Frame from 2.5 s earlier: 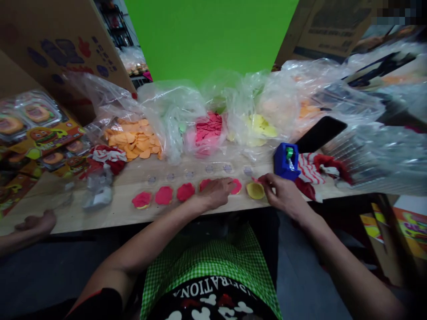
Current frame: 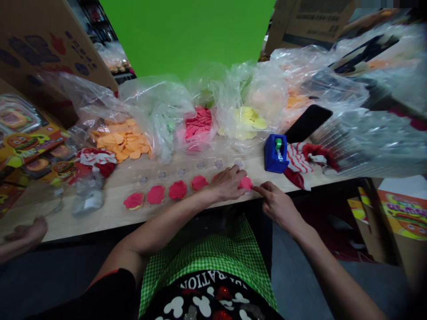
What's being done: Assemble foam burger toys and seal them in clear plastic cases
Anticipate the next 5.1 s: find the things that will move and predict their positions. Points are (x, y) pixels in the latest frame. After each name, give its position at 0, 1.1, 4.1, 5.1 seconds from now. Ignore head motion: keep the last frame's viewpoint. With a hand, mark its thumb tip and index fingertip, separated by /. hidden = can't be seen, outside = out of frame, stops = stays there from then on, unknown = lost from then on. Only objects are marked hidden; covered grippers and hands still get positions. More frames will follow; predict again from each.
red foam tomato slice: (246, 184) hidden hidden (230, 185)
left hand: (244, 187)/(244, 179) (208, 191)/(214, 192) (129, 216)/(138, 203) (162, 202)/(167, 191)
right hand: (268, 199)/(251, 188) (241, 196)/(226, 185) unknown

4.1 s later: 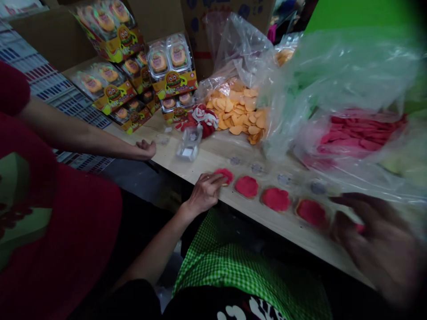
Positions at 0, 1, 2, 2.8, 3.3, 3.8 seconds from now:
left hand: (213, 186)/(227, 179) (247, 194)/(259, 188) (272, 216)/(278, 202) (271, 120)/(260, 110) unknown

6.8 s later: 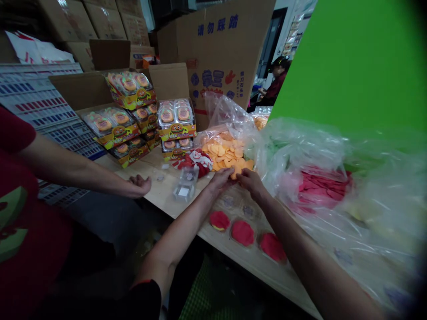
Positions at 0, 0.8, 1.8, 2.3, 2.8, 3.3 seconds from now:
orange foam slice: hidden hidden (167, 161) (175, 176) stops
left hand: (237, 166)/(235, 171) (228, 168)/(230, 169) (175, 165)/(171, 160) (236, 181)/(232, 164) (225, 171)/(226, 166) (218, 191)/(216, 187)
right hand: (236, 176)/(240, 178) (240, 170)/(239, 165) (246, 173)/(247, 165) (234, 174)/(234, 167) (245, 180)/(243, 171) unknown

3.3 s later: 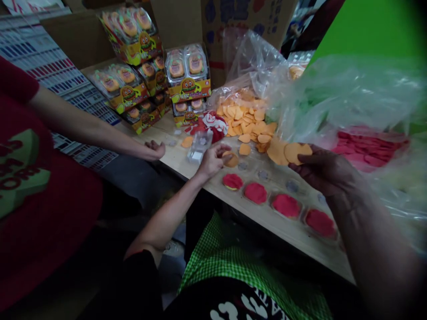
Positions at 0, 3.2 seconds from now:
orange foam slice: (230, 159) (237, 179)
left hand: (233, 151)/(230, 148) (232, 177)/(237, 176)

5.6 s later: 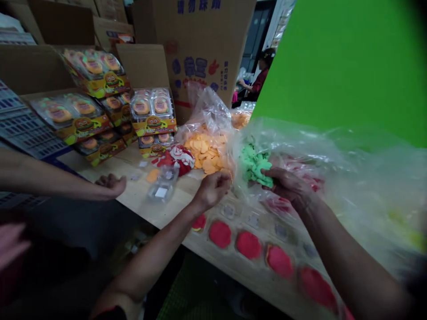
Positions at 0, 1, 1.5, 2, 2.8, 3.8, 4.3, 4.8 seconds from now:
green foam lettuce leaf: hidden (218, 198) (206, 210) (195, 220) (200, 223) (197, 222) stops
green foam lettuce leaf: hidden hidden hidden hidden (232, 229) (227, 233) (223, 234) (222, 232)
green foam lettuce leaf: (262, 172) (236, 217) (248, 235) (247, 239) (244, 247) (240, 259) (259, 246) (255, 239)
left hand: (228, 182)/(230, 183) (215, 196)/(215, 189) (196, 219)/(200, 218) (192, 211)/(195, 205) (196, 227)/(203, 221) (222, 228)/(221, 216) (216, 233)/(224, 228) (214, 253)/(227, 244)
right hand: (258, 172)/(257, 171) (235, 209)/(234, 209) (243, 220)/(243, 223) unknown

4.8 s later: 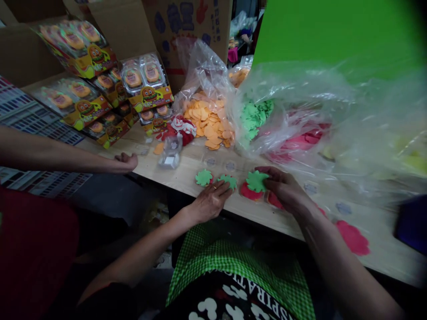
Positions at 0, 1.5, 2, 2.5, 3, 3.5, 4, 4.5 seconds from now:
green foam lettuce leaf: hidden hidden hidden hidden hidden (300, 186) (281, 199) (281, 199)
green foam lettuce leaf: hidden hidden hidden hidden (267, 148) (273, 170) (266, 170) (323, 198)
left hand: (222, 198)/(233, 191) (260, 220)/(265, 190) (262, 212)/(265, 191) (246, 191)/(250, 180) (274, 148)/(269, 142) (270, 168)/(269, 163) (264, 170)/(264, 164) (309, 192)/(313, 187)
right hand: (262, 183)/(256, 170) (277, 148)/(264, 144) (254, 110)/(258, 107) (260, 98)/(263, 100) (273, 144)/(278, 145) (308, 184)/(305, 184) (308, 212)/(292, 203) (331, 198)/(336, 208)

